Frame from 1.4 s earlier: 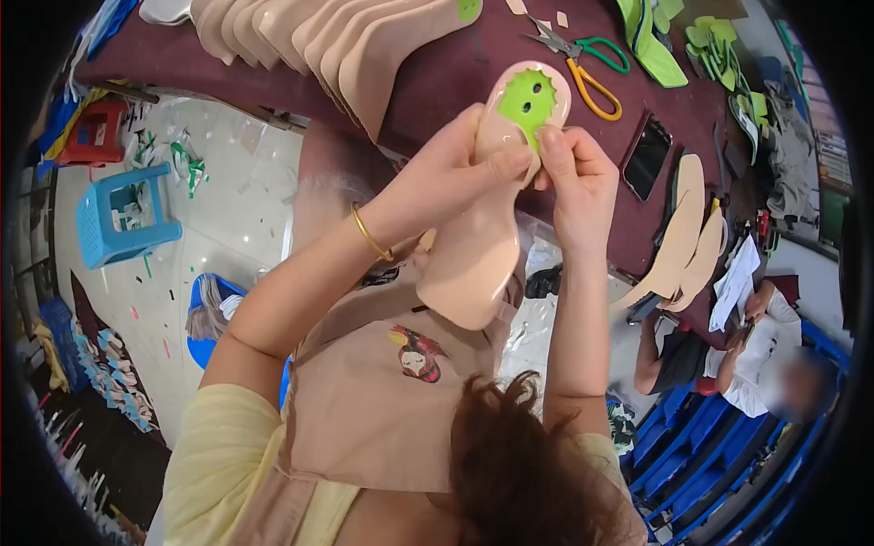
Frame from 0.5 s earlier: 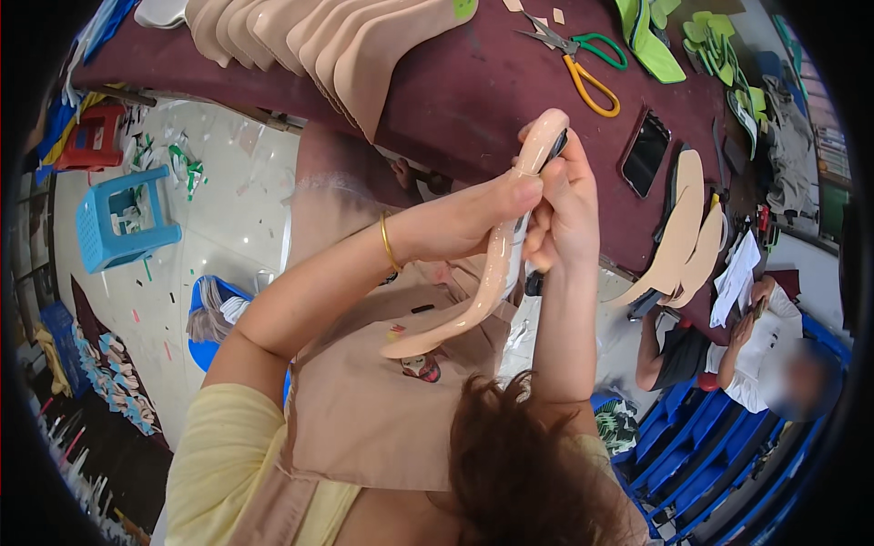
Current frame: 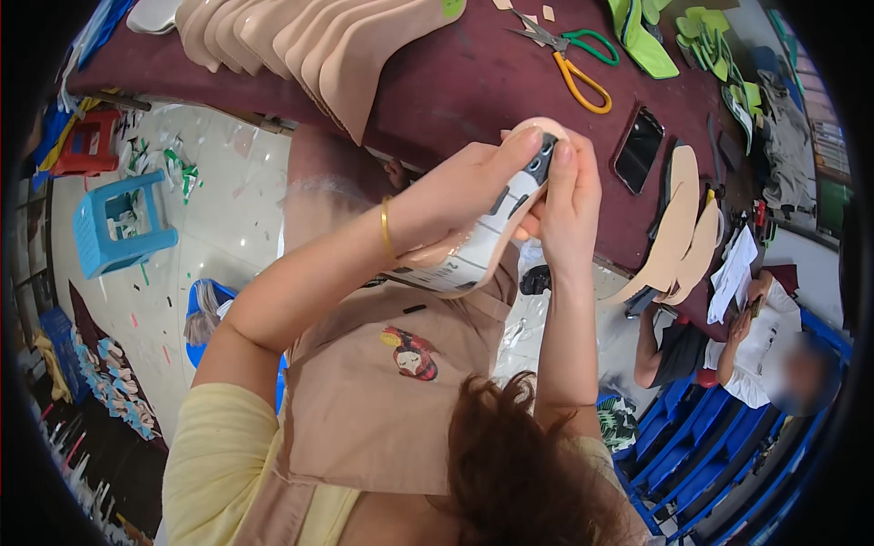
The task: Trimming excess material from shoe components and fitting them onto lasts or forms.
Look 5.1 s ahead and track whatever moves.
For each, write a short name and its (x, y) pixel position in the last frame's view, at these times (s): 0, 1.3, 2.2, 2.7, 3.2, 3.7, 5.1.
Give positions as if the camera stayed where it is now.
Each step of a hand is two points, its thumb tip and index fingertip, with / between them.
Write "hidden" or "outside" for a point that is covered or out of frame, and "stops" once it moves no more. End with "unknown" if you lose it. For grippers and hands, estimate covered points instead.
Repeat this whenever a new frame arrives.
glossy beige covered insole: (485, 235) (450, 135) (462, 133) (467, 137) (488, 109) (497, 102) (496, 178)
green and yellow handled scissors: (565, 49) (606, 70) (501, 39) (517, 52) (595, 36) (585, 46) (580, 59)
left hand: (534, 127)/(548, 187) (564, 156)/(530, 80) (420, 125)/(389, 80) (442, 142)/(406, 104) (454, 146)/(458, 113) (456, 135)/(456, 106) (446, 183)/(469, 154)
right hand: (562, 142)/(541, 122) (627, 88)/(589, 91) (526, 52)/(497, 76) (547, 65)/(510, 89) (645, 61)/(585, 65) (622, 52)/(583, 62) (532, 180)/(549, 175)

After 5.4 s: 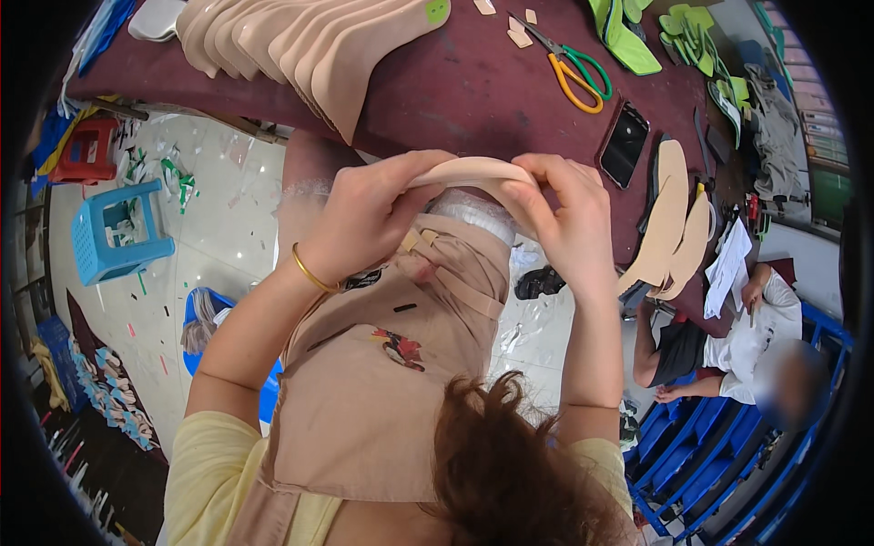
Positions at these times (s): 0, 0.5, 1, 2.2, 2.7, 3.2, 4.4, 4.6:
glossy beige covered insole: (474, 172) (491, 149) (487, 191) (380, 41) (387, 51) stops
beige leather cover sheet: (662, 214) (662, 214) (662, 214) (662, 214) (669, 203) (670, 202) (527, 120) (515, 107)
left hand: (431, 188)/(451, 158) (396, 177)/(394, 145) (403, 196)/(400, 170) (374, 128)/(361, 64) (469, 139)/(491, 122) (662, 223)/(664, 206) (505, 99)/(514, 100) (496, 95)/(493, 85)
right hand: (511, 189)/(530, 160) (597, 216)/(616, 165) (562, 244)/(599, 185) (365, 46)/(402, 34) (650, 201)/(660, 210) (672, 232)/(676, 227) (619, 95)/(619, 89) (610, 15)/(625, 18)

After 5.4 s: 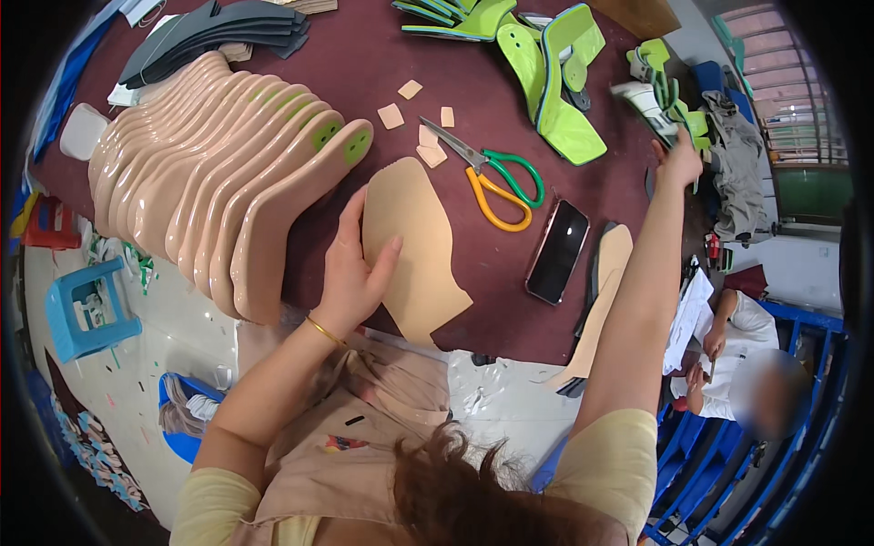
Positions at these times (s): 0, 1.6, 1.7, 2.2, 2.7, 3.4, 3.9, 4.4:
beige leather cover sheet: (414, 248) (390, 286) (390, 286) (390, 286) (390, 286) (390, 286) (390, 286) (409, 258)
green insole board with white and black underside: (653, 112) (416, 376) (416, 375) (489, 381) (497, 374) (490, 371) (487, 370) (527, 406)
left hand: (397, 240)/(366, 186) (401, 288)/(429, 292) (410, 297)/(431, 290) (418, 388)/(447, 350) (437, 417)/(449, 375) (432, 393)/(429, 344) (401, 359)/(397, 355) (388, 210)/(359, 199)
right hand: (677, 125)/(673, 127) (417, 354)/(429, 341) (432, 351)/(443, 341) (558, 329)/(544, 315) (563, 328)/(549, 309) (552, 341)/(553, 332) (537, 334)/(544, 325) (584, 392)/(573, 355)

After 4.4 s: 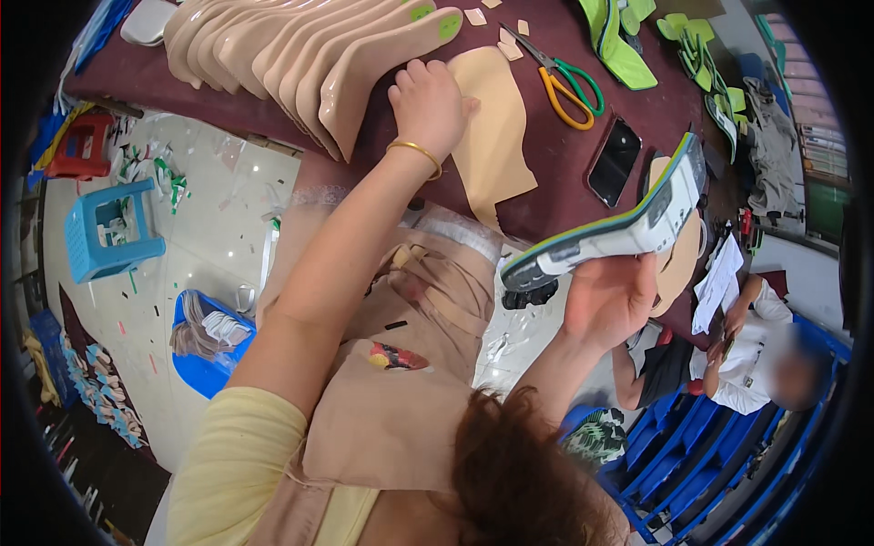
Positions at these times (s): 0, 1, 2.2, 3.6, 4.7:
beige leather cover sheet: (489, 128) (484, 180) (446, 207) (600, 237) (446, 130)
green insole board with white and black underside: (621, 235) (547, 197) (504, 215) (572, 160) (481, 123)
left hand: (466, 96)/(442, 81) (482, 114)/(548, 134) (501, 120)/(530, 133) (456, 55)/(522, 122) (496, 118)/(527, 137)
right hand: (657, 260)/(646, 220) (543, 231)/(558, 191) (532, 245)/(517, 221) (506, 184)/(550, 171) (553, 235)/(527, 217)

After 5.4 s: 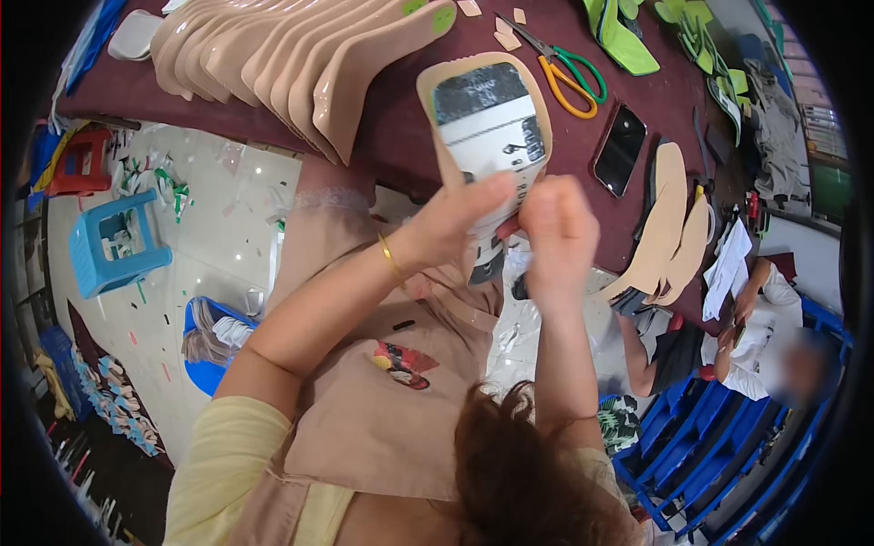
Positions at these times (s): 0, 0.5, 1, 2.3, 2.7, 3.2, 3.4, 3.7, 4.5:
green and yellow handled scissors: (554, 61) (554, 61) (554, 61) (554, 61) (554, 61) (554, 61) (557, 62) (558, 200) (563, 64)
beige leather cover sheet: (457, 161) (472, 150) (504, 106) (532, 221) (482, 254) (452, 230) (459, 232) (413, 289) (463, 231)
green insole board with white and black underside: (494, 157) (500, 141) (519, 131) (539, 239) (494, 228) (456, 213) (459, 219) (417, 261) (463, 210)
small beige leather offcut: hidden hidden hidden hidden hidden hidden (505, 132) (490, 119) (507, 138)
left hand: (517, 187)/(544, 156) (520, 131)/(539, 136) (555, 187)/(574, 177) (540, 249)/(526, 228) (524, 193)/(512, 196) (500, 147)/(497, 150) (482, 113)/(490, 131) (459, 108)/(473, 134) (485, 102)/(497, 114)
right hand: (574, 182)/(550, 200) (511, 223)/(562, 166) (574, 223)/(581, 206) (569, 261)/(568, 254) (547, 215)/(546, 219) (515, 145)/(516, 137) (580, 85)/(584, 66) (520, 231)/(549, 135) (502, 178)/(510, 150)

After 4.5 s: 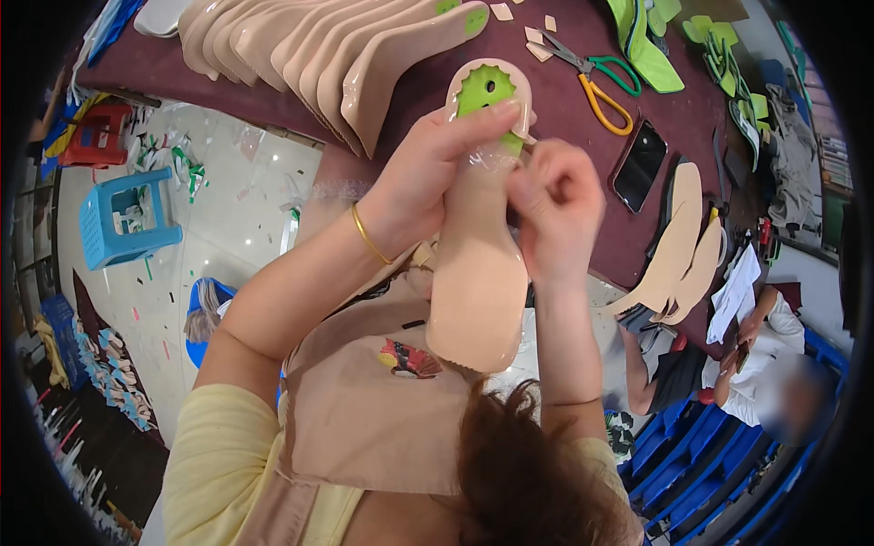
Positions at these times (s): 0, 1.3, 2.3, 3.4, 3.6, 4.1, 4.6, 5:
beige leather cover sheet: (479, 232) (480, 219) (501, 205) (487, 247) (487, 250) (480, 248) (485, 248) (486, 261)
green insole board with white and black underside: (481, 212) (484, 203) (508, 229) (492, 234) (492, 237) (487, 231) (493, 223) (499, 225)
small beige leather offcut: (529, 143) hidden (484, 121) stops
left hand: (509, 106)/(520, 118) (504, 143)/(511, 138) (544, 201)/(552, 226) (508, 156)/(534, 146) (515, 158)/(541, 150) (512, 149)/(529, 162) (509, 150)/(515, 153) (519, 176)/(527, 148)
right hand: (521, 182)/(530, 155) (496, 188)/(524, 158) (577, 166)/(537, 176) (542, 185)/(563, 165) (545, 186)/(570, 166) (535, 194)/(561, 177) (516, 213)/(535, 212) (516, 247)/(523, 238)

